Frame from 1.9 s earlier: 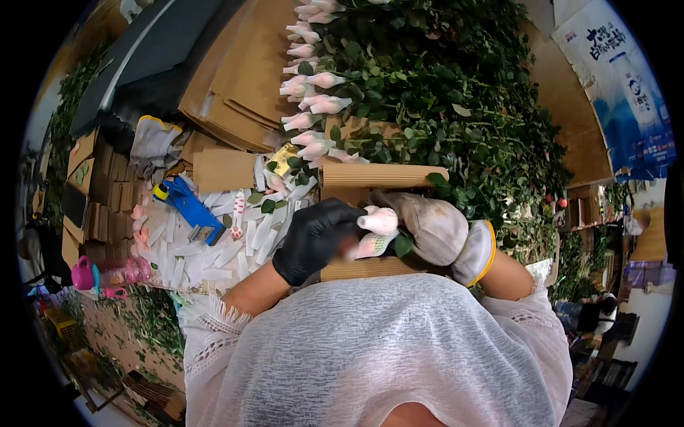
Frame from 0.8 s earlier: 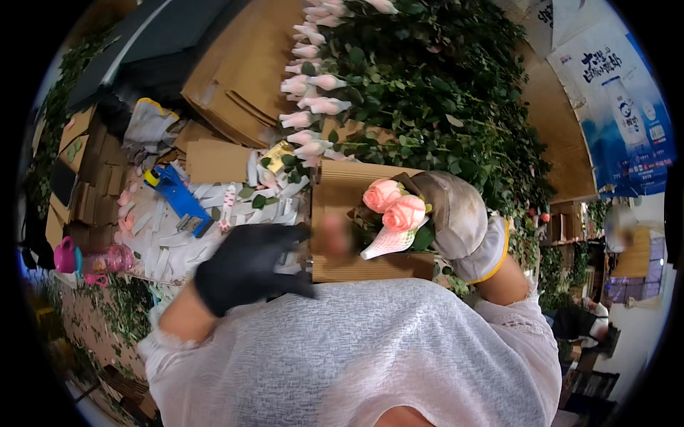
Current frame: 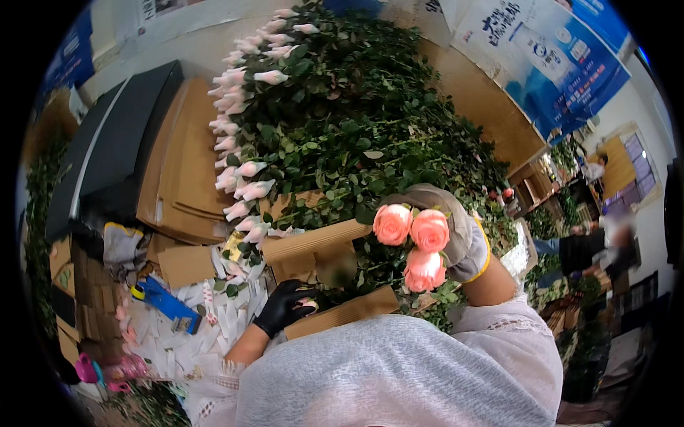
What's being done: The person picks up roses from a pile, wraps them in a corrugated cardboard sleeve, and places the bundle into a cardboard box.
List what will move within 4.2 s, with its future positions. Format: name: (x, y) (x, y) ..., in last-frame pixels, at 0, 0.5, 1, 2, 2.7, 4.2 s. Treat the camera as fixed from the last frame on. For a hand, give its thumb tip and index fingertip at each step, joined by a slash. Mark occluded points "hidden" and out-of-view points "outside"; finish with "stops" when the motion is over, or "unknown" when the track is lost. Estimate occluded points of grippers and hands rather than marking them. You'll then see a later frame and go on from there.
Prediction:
bunch of three pink roses: (416, 241) (387, 283) (372, 279) (373, 276) (335, 273) (308, 285)
left hand: (310, 311)/(315, 288) (344, 339)/(358, 315) (363, 315)/(379, 283) (358, 320)/(375, 291) (318, 311)/(316, 279) (311, 303)/(305, 282)
right hand: (403, 261)/(389, 214) (383, 285)/(362, 246) (376, 280)/(353, 245) (372, 274)/(356, 237) (355, 269)/(340, 252) (318, 265)/(303, 255)

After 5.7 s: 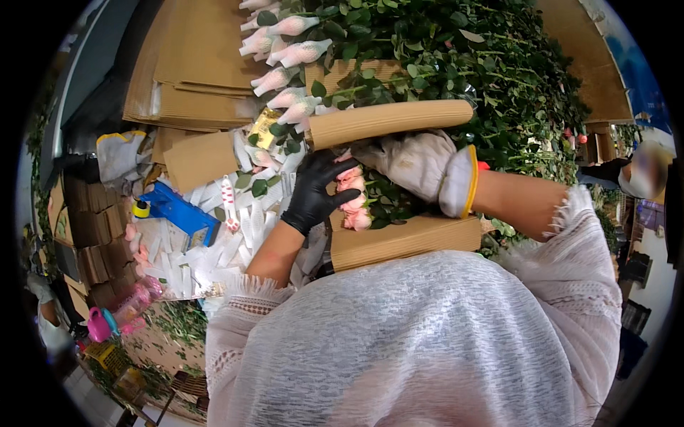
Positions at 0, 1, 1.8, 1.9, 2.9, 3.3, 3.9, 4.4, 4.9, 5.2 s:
corrugated cardboard wrapping sheet: (390, 130) (390, 130) (408, 162) (418, 226) (387, 212) (383, 197) (377, 191) (384, 186) (388, 188) (390, 183)
bunch of three pink roses: (353, 184) (351, 173) (341, 171) hidden hidden hidden hidden hidden hidden hidden
left hand: (355, 195)/(353, 164) (355, 204)/(353, 175) (347, 189)/(338, 166) (348, 185)/(333, 163) (365, 234)/(367, 221) (368, 232)/(371, 218) (340, 213)/(348, 209) (348, 231)/(345, 210) (348, 215)/(346, 204) (360, 211)/(354, 200)
right hand: (384, 159)/(363, 146) (511, 39)/(472, 30) (466, 108)/(432, 83) (395, 173)/(364, 142) (258, 234)/(254, 219) (222, 177)/(217, 164) (391, 194)/(399, 180) (462, 71)/(452, 57) (540, 81)/(541, 48) (483, 100)/(474, 87)

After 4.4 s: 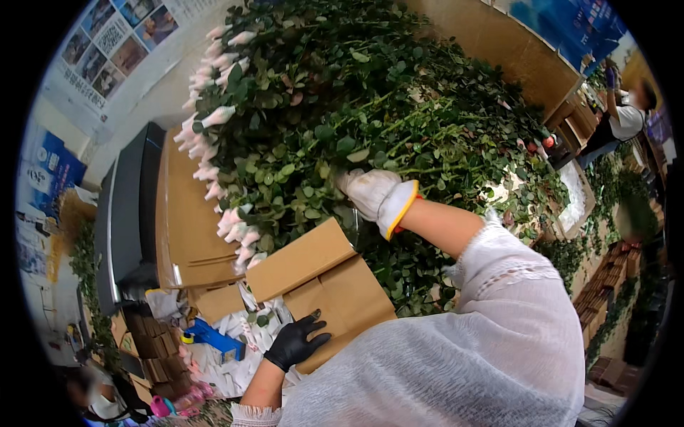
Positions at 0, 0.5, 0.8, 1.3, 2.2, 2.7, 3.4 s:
single pink rose: hidden hidden hidden hidden (129, 141) (300, 315) (353, 308)
left hand: (327, 340)/(324, 325) (326, 328)/(325, 320) (336, 323)/(333, 315) (343, 324)/(340, 316) (330, 331)/(330, 317) (324, 316)/(323, 304) (322, 326)/(325, 307)
right hand: (362, 192)/(351, 184) (423, 162)/(404, 131) (401, 199)/(393, 188) (302, 171)/(301, 165) (289, 117)/(270, 102) (396, 282)/(378, 262) (388, 298)/(381, 286)

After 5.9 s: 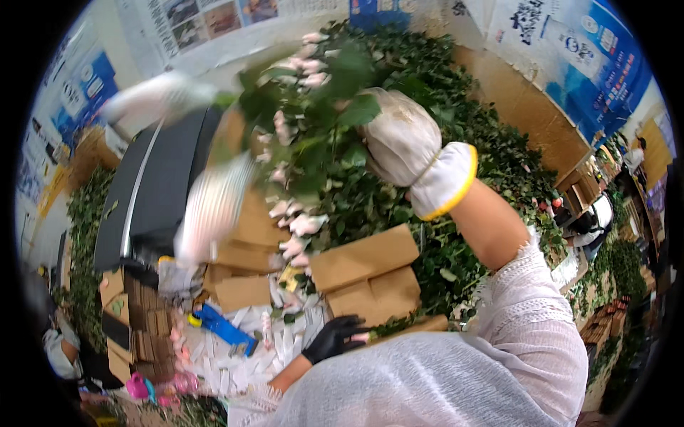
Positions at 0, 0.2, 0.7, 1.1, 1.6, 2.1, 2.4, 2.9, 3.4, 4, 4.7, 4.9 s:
pair of pink roses: (198, 160) (241, 301) (311, 258) (366, 185) (452, 72) (461, 83) (455, 87) (376, 130) (424, 63) (379, 124) (410, 285) (405, 279)
pink rose in foam net: hidden hidden hidden hidden (294, 191) (298, 204) (293, 197) (318, 136) hidden hidden hidden hidden
long-stemmed pink rose: hidden hidden hidden hidden hidden hidden hidden hidden hidden hidden (288, 208) (303, 259)
white foam net sleeve: (158, 101) (203, 276) (302, 244) (350, 163) (431, 42) (445, 56) (437, 61) (361, 105) (384, 40) (381, 104) (406, 270) (395, 261)
white foam net sleeve: (214, 208) (280, 334) (312, 271) (374, 198) (458, 93) (470, 106) (466, 111) (386, 154) (442, 84) (377, 141) (411, 300) (412, 297)
left hand: (355, 335)/(362, 321) (331, 317)/(338, 297) (295, 248)/(302, 225) (279, 198)/(280, 193) (299, 195)/(295, 183) (299, 211)/(297, 194) (300, 200)/(299, 182) (327, 150)/(321, 130) (317, 197)/(315, 178) (346, 148)/(336, 126) (279, 214)/(278, 206) (292, 267)/(288, 254)
right hand: (360, 140)/(343, 115) (364, 190)/(332, 166) (328, 246)/(295, 214) (418, 106)/(400, 88) (464, 74)/(453, 36) (462, 85)/(456, 46) (462, 90)/(450, 53) (397, 121)/(372, 82) (448, 96)/(427, 69) (395, 129)/(386, 110) (438, 276)/(420, 258) (413, 278)/(401, 249)

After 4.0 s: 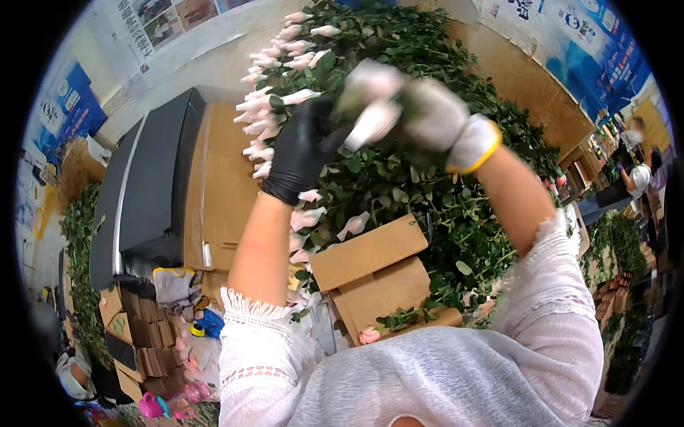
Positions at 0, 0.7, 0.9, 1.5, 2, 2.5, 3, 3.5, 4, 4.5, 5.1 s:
pair of pink roses: (374, 105) (419, 280) (415, 277) (414, 301) (443, 325) (456, 325) (455, 326) (426, 323) (424, 339) (428, 321) (394, 334)
long-stemmed pink rose: hidden (280, 203) (301, 260) (339, 296) (419, 313) (429, 314) (427, 315) (386, 298) (395, 319) (325, 317) (357, 310)
white foam net sleeve: (374, 81) (413, 264) (403, 258) (405, 284) (444, 308) (460, 306) (459, 306) (416, 305) (411, 327) (418, 308) (381, 323)
white foam net sleeve: (373, 124) (421, 295) (423, 296) (419, 319) (439, 344) (450, 344) (451, 344) (434, 343) (436, 355) (437, 337) (405, 348)
left hand: (337, 133)/(324, 109) (271, 211)/(268, 202) (290, 270)/(284, 256) (332, 311)/(324, 297) (418, 339)/(423, 297) (419, 327)/(429, 299) (417, 323)/(428, 310) (387, 306)/(381, 292) (379, 328)/(377, 321) (300, 322)/(300, 316) (332, 316)/(330, 312)
right hand: (392, 108)/(380, 88) (448, 268)/(428, 250) (423, 275)/(409, 245) (422, 298)/(400, 281) (428, 330)/(404, 296) (444, 319)/(420, 294) (443, 311)/(422, 288) (413, 328)/(393, 294) (432, 331)/(410, 311) (426, 326)/(410, 311) (410, 320)/(384, 307)

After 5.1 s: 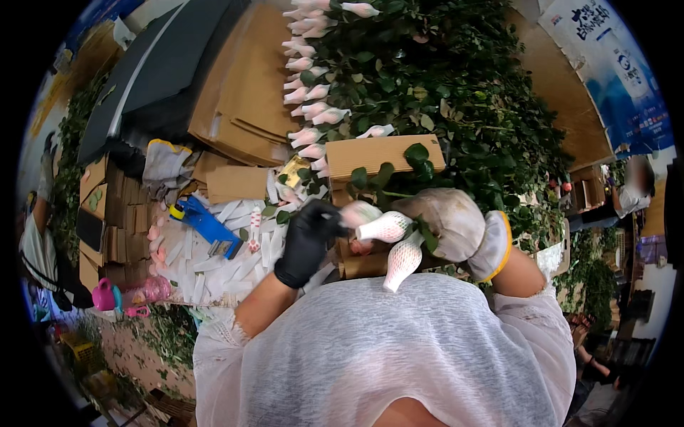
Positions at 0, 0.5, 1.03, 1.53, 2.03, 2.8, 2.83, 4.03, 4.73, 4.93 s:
pair of pink roses: (397, 243) (395, 245) (405, 201) (393, 232) (370, 229) (361, 229) (362, 228) (348, 223) (351, 228) (355, 230)
white foam net sleeve: (403, 263) (403, 263) (322, 261) hidden hidden hidden hidden hidden hidden hidden
left hand: (332, 214)/(331, 210) (339, 257)/(339, 235) (299, 268)/(295, 279) (368, 255)/(373, 243) (369, 256)/(369, 222) (361, 254)/(369, 226) (359, 255)/(368, 227) (350, 231)/(353, 207) (357, 238)/(360, 214) (361, 241)/(363, 214)
right hand: (416, 234)/(395, 210) (414, 232)/(394, 210) (427, 199)/(409, 170) (417, 233)/(406, 209) (401, 224)/(383, 210) (395, 207)/(389, 196) (392, 207)/(389, 199) (460, 210)/(470, 190) (451, 234)/(451, 208) (482, 195)/(478, 175)

